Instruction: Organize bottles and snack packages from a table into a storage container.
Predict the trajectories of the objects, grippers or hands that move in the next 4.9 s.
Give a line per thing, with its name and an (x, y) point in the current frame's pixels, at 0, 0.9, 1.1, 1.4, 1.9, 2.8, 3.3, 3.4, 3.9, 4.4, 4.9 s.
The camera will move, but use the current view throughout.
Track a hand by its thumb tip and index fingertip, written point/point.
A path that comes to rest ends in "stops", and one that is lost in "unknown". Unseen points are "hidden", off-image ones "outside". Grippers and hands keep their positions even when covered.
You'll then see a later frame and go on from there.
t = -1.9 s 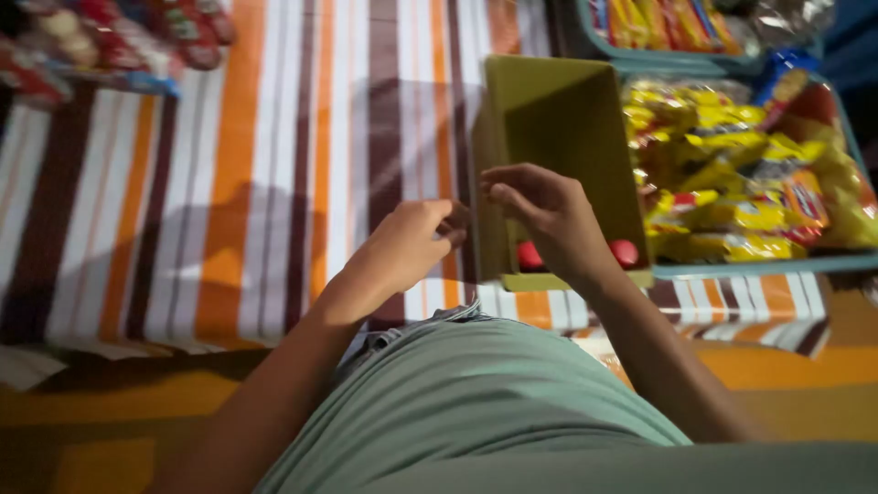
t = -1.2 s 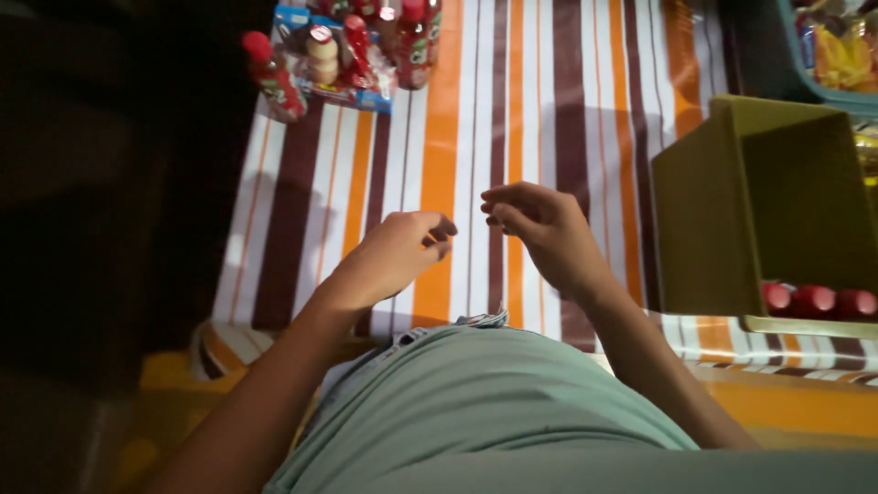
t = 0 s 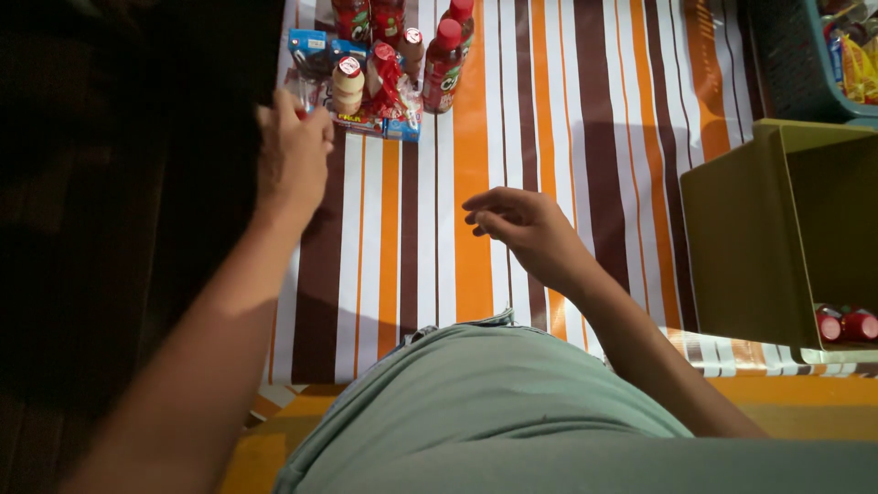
red C2 tea bottle: (298, 110) (680, 287) (769, 306) outside outside outside outside outside outside (863, 282) (835, 268)
left hand: (325, 142)/(327, 136) (655, 292)/(642, 269) (736, 308)/(710, 280) outside/(869, 282) outside outside outside/(868, 316) outside/(861, 319) outside (875, 348)/outside outside
right hand: (477, 217)/(465, 209) (595, 311)/(587, 269) (662, 327)/(649, 288) (827, 331)/(803, 287) outside outside outside outside (873, 304)/(838, 289) (777, 296)/(765, 274) (765, 300)/(743, 284)

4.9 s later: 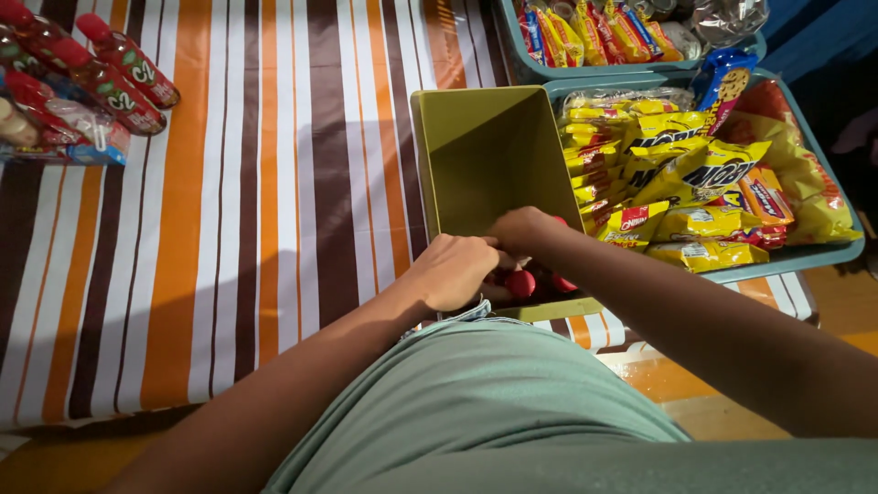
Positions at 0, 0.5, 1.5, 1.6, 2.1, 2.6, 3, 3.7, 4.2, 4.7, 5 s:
red C2 tea bottle: (551, 226) (523, 238) (522, 265) stops
red C2 tea bottle: (112, 92) (112, 92) (112, 92) (112, 92) (112, 92) (112, 92) (112, 92) (118, 147) (133, 169) (142, 246) (173, 301)
left hand: (508, 296)/(516, 270) (517, 289)/(523, 268) (357, 242)/(363, 223) (322, 248)/(327, 232) (149, 289)/(170, 274) (28, 269)/(52, 256) (1, 231)/(20, 212) outside/(11, 229) (17, 261)/(42, 242) (103, 278)/(110, 243) (184, 333)/(204, 285)
right hand: (513, 268)/(499, 256) (541, 241)/(524, 233) (419, 243)/(400, 222) (371, 245)/(354, 226) (184, 238)/(176, 226) (81, 233)/(82, 217) (86, 187)/(63, 147) (140, 158)/(94, 111) (150, 189)/(135, 166) (140, 246)/(162, 218) (160, 293)/(188, 277)

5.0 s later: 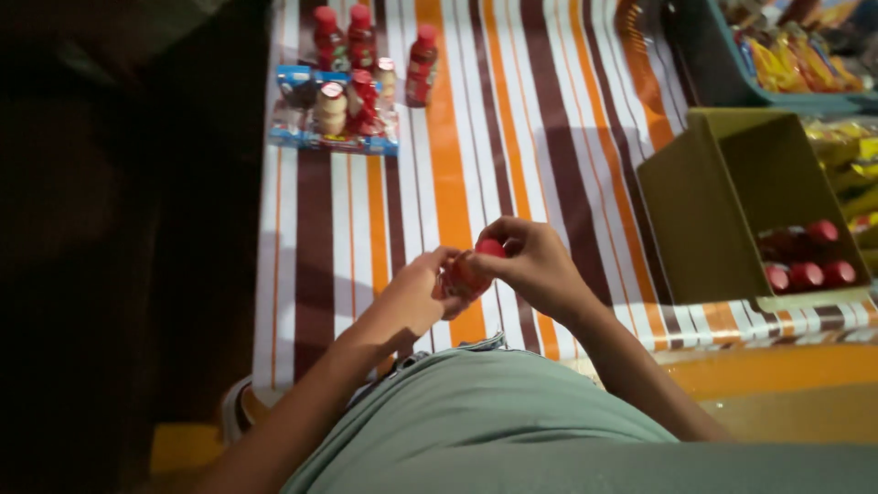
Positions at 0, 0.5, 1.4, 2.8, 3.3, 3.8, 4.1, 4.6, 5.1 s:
red C2 tea bottle: (471, 272) (627, 274) outside (780, 263) (764, 271) (766, 274) (789, 270) (785, 269) (747, 267)
left hand: (467, 303)/(466, 261) (574, 320)/(570, 284) (837, 294)/(793, 237) (766, 293)/(763, 282) (763, 293)/(768, 281) (766, 296)/(766, 287) (766, 292)/(765, 284) (763, 293)/(767, 284) (769, 297)/(766, 287)
right hand: (472, 262)/(480, 251) (646, 265)/(637, 253) (871, 233)/(848, 224) (753, 276)/(735, 264) (735, 274)/(729, 268) (734, 280)/(728, 267) (734, 263)/(728, 256) (736, 265)/(725, 255) (706, 276)/(698, 264)

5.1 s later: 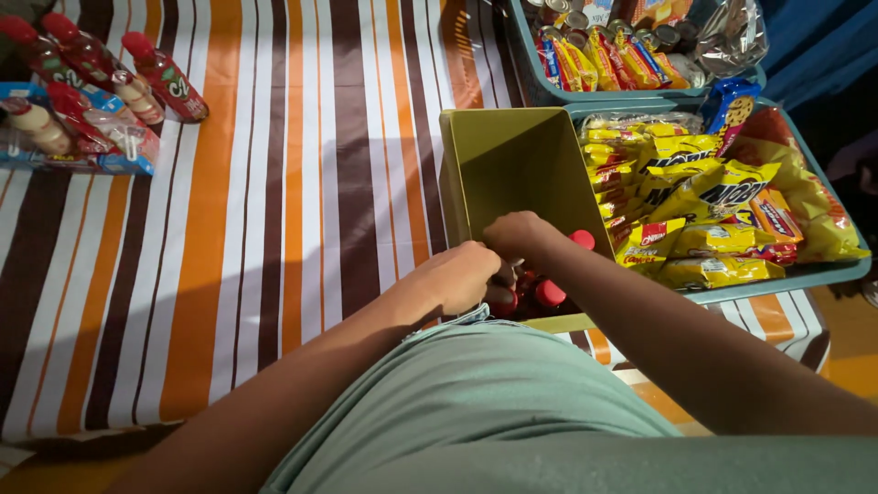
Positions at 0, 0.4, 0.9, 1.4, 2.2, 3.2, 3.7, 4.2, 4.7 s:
red C2 tea bottle: (513, 268) hidden hidden hidden (561, 252) stops
red C2 tea bottle: (169, 80) (169, 80) (169, 80) (169, 80) (169, 80) (169, 80) (106, 120) (81, 177) (178, 282)
left hand: (503, 299)/(512, 288) (499, 297)/(504, 291) (501, 286)/(508, 276) (389, 278)/(396, 268) (168, 257)/(183, 242) outside outside/(3, 226) (3, 244)/(22, 227) (186, 294)/(177, 234)
right hand: (511, 277)/(508, 265) (489, 248)/(492, 239) (503, 247)/(509, 244) (493, 218)/(488, 202) (230, 230)/(229, 214) (114, 166)/(91, 114) (123, 118)/(109, 106) (99, 182)/(100, 165) (187, 284)/(196, 263)

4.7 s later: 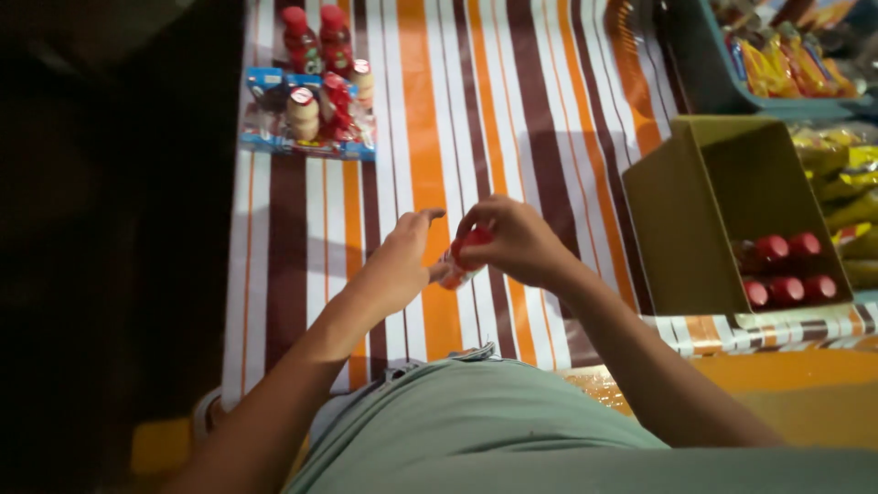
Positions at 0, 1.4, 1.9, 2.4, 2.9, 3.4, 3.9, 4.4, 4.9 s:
red C2 tea bottle: (761, 252) (761, 252) (761, 252) (761, 252) (761, 252) (761, 252) (760, 221) (744, 224) (759, 232)
red C2 tea bottle: (466, 255) (782, 274) (826, 228) (766, 249) (722, 250) (737, 251) (765, 252) (702, 254) (730, 256)
left hand: (452, 268)/(437, 212) (814, 322)/(766, 276) (789, 252)/(776, 207) (773, 272)/(752, 240) (762, 267)/(742, 240) (785, 222)/(791, 197) (778, 225)/(770, 214) (747, 241)/(744, 222) (758, 250)/(749, 226)
right hand: (463, 258)/(462, 239) (820, 240)/(773, 256) outside/(870, 210) (758, 250)/(756, 230) (715, 258)/(720, 243) (729, 263)/(722, 246) (770, 262)/(766, 246) (788, 257)/(783, 245) (832, 252)/(831, 237)

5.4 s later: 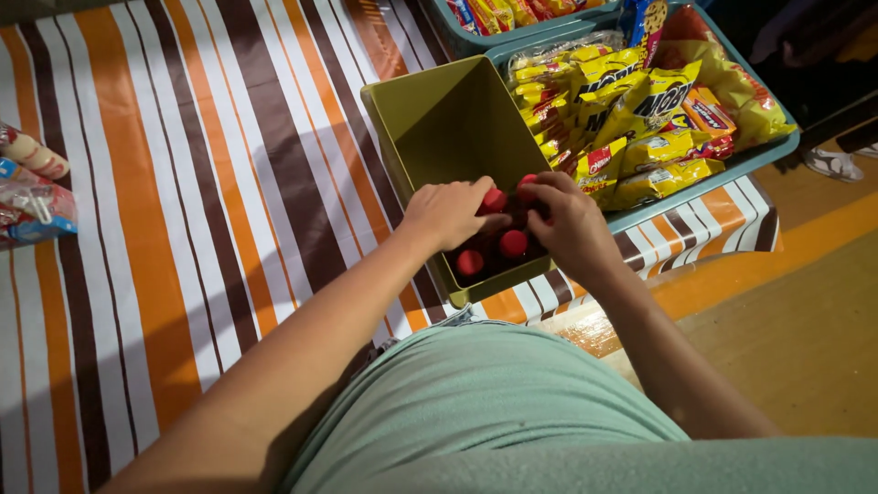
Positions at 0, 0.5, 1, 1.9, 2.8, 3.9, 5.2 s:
red C2 tea bottle: (491, 206) (492, 226) (493, 250) stops
red C2 tea bottle: outside outside outside outside outside (41, 264) (415, 280)
left hand: (507, 222)/(482, 199) (438, 203)/(437, 172) (259, 301)/(263, 282) outside/(11, 317) outside outside (412, 337)/(410, 281)
right hand: (530, 213)/(524, 189) (474, 203)/(466, 178) (310, 262)/(297, 247) (45, 293)/(33, 275) outside (15, 291)/(4, 265) (431, 276)/(417, 256)

